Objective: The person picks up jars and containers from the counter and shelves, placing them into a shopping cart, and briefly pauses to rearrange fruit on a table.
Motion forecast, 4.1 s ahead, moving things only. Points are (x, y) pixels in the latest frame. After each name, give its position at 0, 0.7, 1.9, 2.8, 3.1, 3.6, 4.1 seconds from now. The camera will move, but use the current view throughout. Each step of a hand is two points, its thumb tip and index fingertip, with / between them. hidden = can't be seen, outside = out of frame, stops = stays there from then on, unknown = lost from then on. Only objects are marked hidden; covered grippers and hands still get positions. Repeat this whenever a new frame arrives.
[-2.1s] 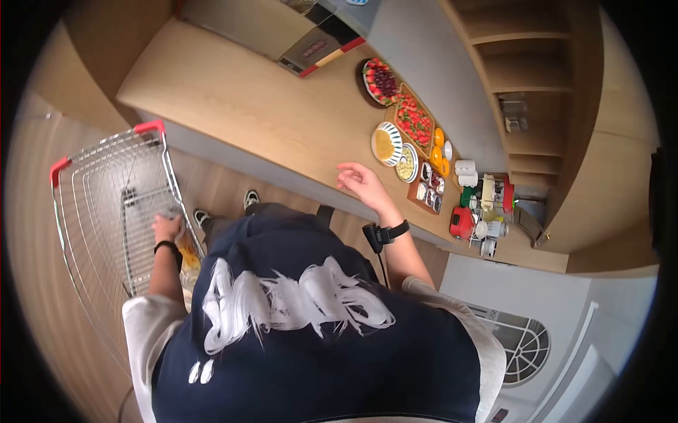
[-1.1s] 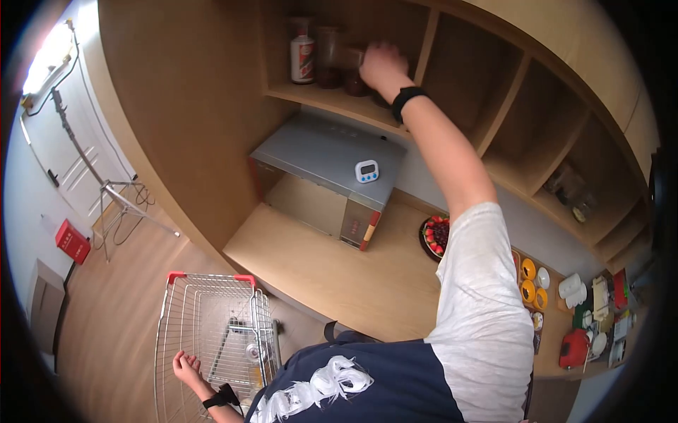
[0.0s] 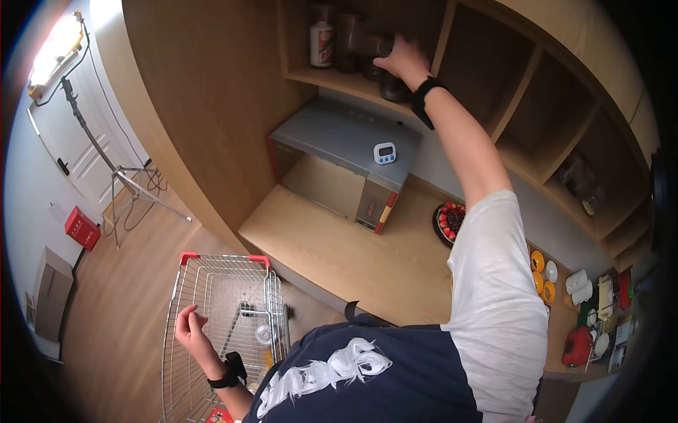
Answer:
glass-lidded jar with dark contents: (396, 82) (253, 300) (240, 359) hidden hidden hidden hidden
left hand: (191, 312)/(195, 306) (271, 304)/(235, 273) (249, 358)/(225, 354) (240, 358)/(230, 356) (185, 294)/(182, 288) (305, 90)/(309, 83) (351, 43)/(350, 26)
right hand: (378, 62)/(395, 36) (264, 313)/(226, 287) (373, 290)/(369, 279) (380, 279)/(386, 279) (381, 273)/(381, 276) (381, 275)/(375, 273) (388, 278)/(382, 279)

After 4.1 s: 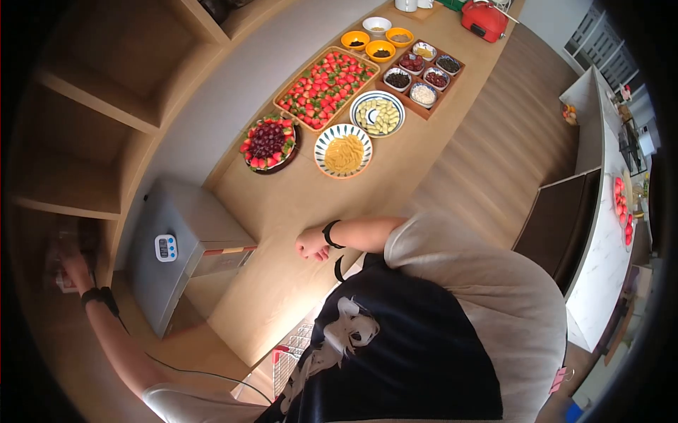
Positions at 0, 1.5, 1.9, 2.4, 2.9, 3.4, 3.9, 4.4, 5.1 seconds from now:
bamboo-lidded jar of red beans: hidden outside outside (365, 399) (368, 365) (378, 362) (387, 358) stops
tall bamboo-lidded jar of red dates: (81, 272) (81, 272) (81, 272) (81, 272) (81, 272) (81, 272) (81, 272) (81, 272) (67, 248)
left hand: (71, 245)/(57, 243) outside outside (361, 398)/(357, 411) (371, 365)/(363, 375) (373, 360)/(372, 362) (359, 387)/(359, 386) outside outside
right hand: (307, 252)/(308, 257) (305, 256)/(306, 258) (303, 244)/(306, 246) (318, 243)/(319, 245) (355, 251)/(355, 251) (365, 253)/(361, 254) (152, 268)/(136, 274) (81, 294)/(63, 285) (74, 264)/(70, 239)

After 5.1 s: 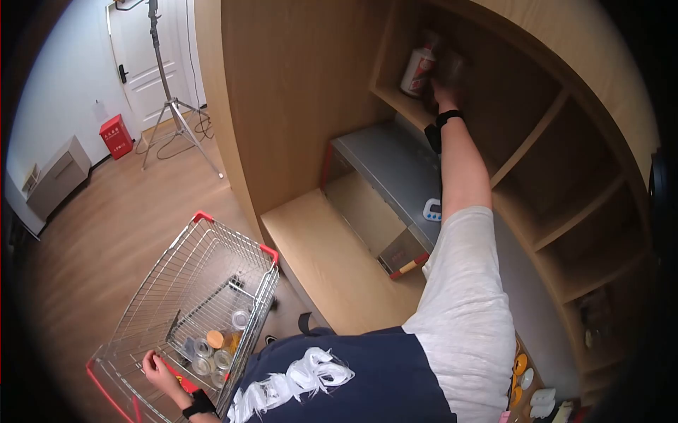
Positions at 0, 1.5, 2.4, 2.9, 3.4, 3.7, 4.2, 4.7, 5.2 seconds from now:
tall bamboo-lidded jar of red dates: (447, 76) (148, 316) (147, 321) (163, 320) (165, 339) stops
tall bamboo-lidded jar with a white bottle inside: (418, 68) (418, 71) (378, 117) (199, 255) (189, 282) (193, 300) (206, 324) (206, 323) (219, 323)
left hand: (153, 355)/(152, 351) (149, 316)/(118, 300) (144, 315)/(124, 315) (164, 321)/(149, 315) (165, 343)/(154, 332) (164, 350)/(153, 339) (166, 358)/(156, 354) (170, 361)/(165, 358) (188, 284)/(190, 276)
right hand: (431, 77)/(451, 83) (422, 58)/(426, 59) (380, 54)/(376, 45) (187, 252)/(189, 201) (190, 291)/(172, 260) (197, 303)/(178, 283) (211, 323)/(189, 314) (208, 321)/(192, 311) (283, 309)/(282, 298)

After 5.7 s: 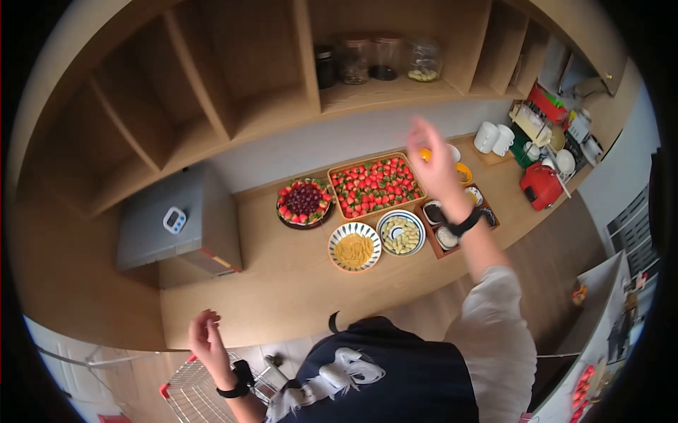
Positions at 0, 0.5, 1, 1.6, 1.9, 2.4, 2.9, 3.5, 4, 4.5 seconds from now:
bamboo-lidded jar with black pieces: (386, 57) (390, 62) (403, 68) (395, 197) (328, 257) (285, 310) (287, 348) outside outside outside
round glass jar with pale yellow pieces: (424, 61) (424, 61) (424, 61) (424, 61) (424, 61) (424, 61) (396, 128) (301, 322) outside (260, 421)
left hand: (209, 321)/(208, 313) (261, 285)/(262, 280) (286, 190)/(283, 163) (403, 218)/(372, 160) (330, 264)/(287, 221) (276, 313)/(242, 294) (282, 358)/(249, 343) outside outside outside
right hand: (405, 149)/(405, 126) (375, 41)/(376, 29) (388, 59)/(386, 23) (414, 219)/(382, 137) (415, 46)/(418, 22) (408, 48)/(425, 35) (425, 53)/(416, 51) (312, 315)/(285, 267) outside/(226, 404) outside/(243, 397)

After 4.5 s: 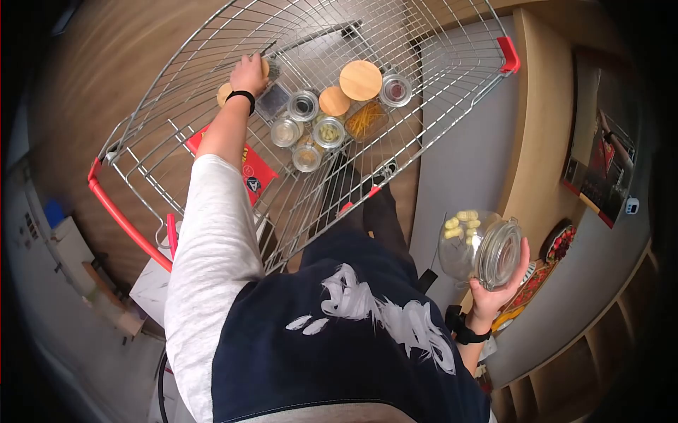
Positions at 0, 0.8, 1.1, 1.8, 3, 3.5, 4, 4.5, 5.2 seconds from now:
round glass jar with pale yellow pieces: (480, 249) (450, 226) (395, 242) (343, 227) (306, 62) (303, 67) hidden hidden hidden
bamboo-lidded jar with light brown pieces: (582, 347) (582, 347) (582, 347) (582, 347) (582, 347) (582, 347) (582, 347) (583, 347) (574, 363)
left hand: (266, 79)/(259, 59) (418, 244)/(454, 148) (389, 279)/(434, 179) (330, 260)/(376, 180) (310, 75)/(312, 41) (303, 77)/(293, 54) (272, 31)/(266, 20) (461, 220)/(469, 197) (530, 371)/(550, 364)
right hand: (473, 279)/(523, 238) (427, 257)/(491, 197) (391, 266)/(406, 210) (349, 264)/(367, 154) (436, 289)/(440, 282) (417, 323)/(418, 318) (502, 334)/(499, 331) (576, 357)/(572, 367) (563, 373)/(567, 377)

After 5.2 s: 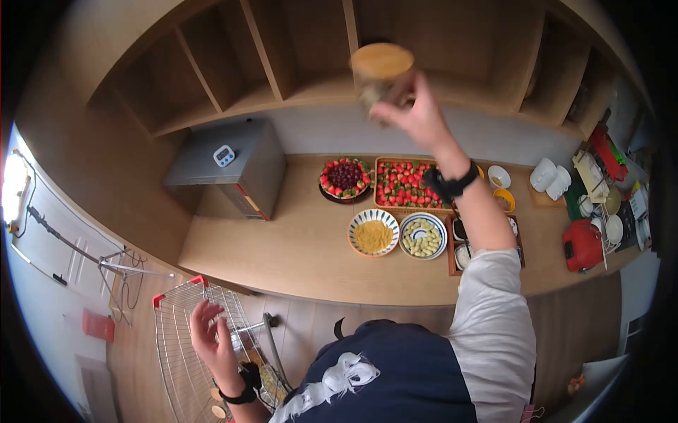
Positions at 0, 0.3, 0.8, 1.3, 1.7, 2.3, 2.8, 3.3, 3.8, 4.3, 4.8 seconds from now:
bamboo-lidded jar with light brown pieces: (383, 80) (292, 281) (243, 335) (195, 380) (182, 394) (188, 414) outside (179, 408) (180, 360) (222, 356) (220, 358)
small dark jar with metal lid: (378, 60) (378, 60) (377, 56) (358, 111) (332, 187) (176, 336) (206, 329) (232, 333) stops
left hand: (224, 319)/(206, 299) (320, 316)/(259, 256) (253, 347)/(213, 325) (207, 381)/(173, 376) (178, 390)/(165, 393) (188, 411)/(178, 414) outside (186, 412)/(173, 419) (186, 360)/(174, 362) (227, 359)/(217, 351) (221, 364)/(211, 358)
right hand: (375, 112)/(396, 77) (323, 303)/(295, 250) (381, 52)/(395, 33) (374, 62)/(383, 56) (338, 179)/(337, 156) (181, 342)/(165, 323) (206, 333)/(198, 324) (232, 334)/(230, 329) (184, 328)/(182, 327) (253, 291)/(254, 292) (315, 304)/(317, 306)

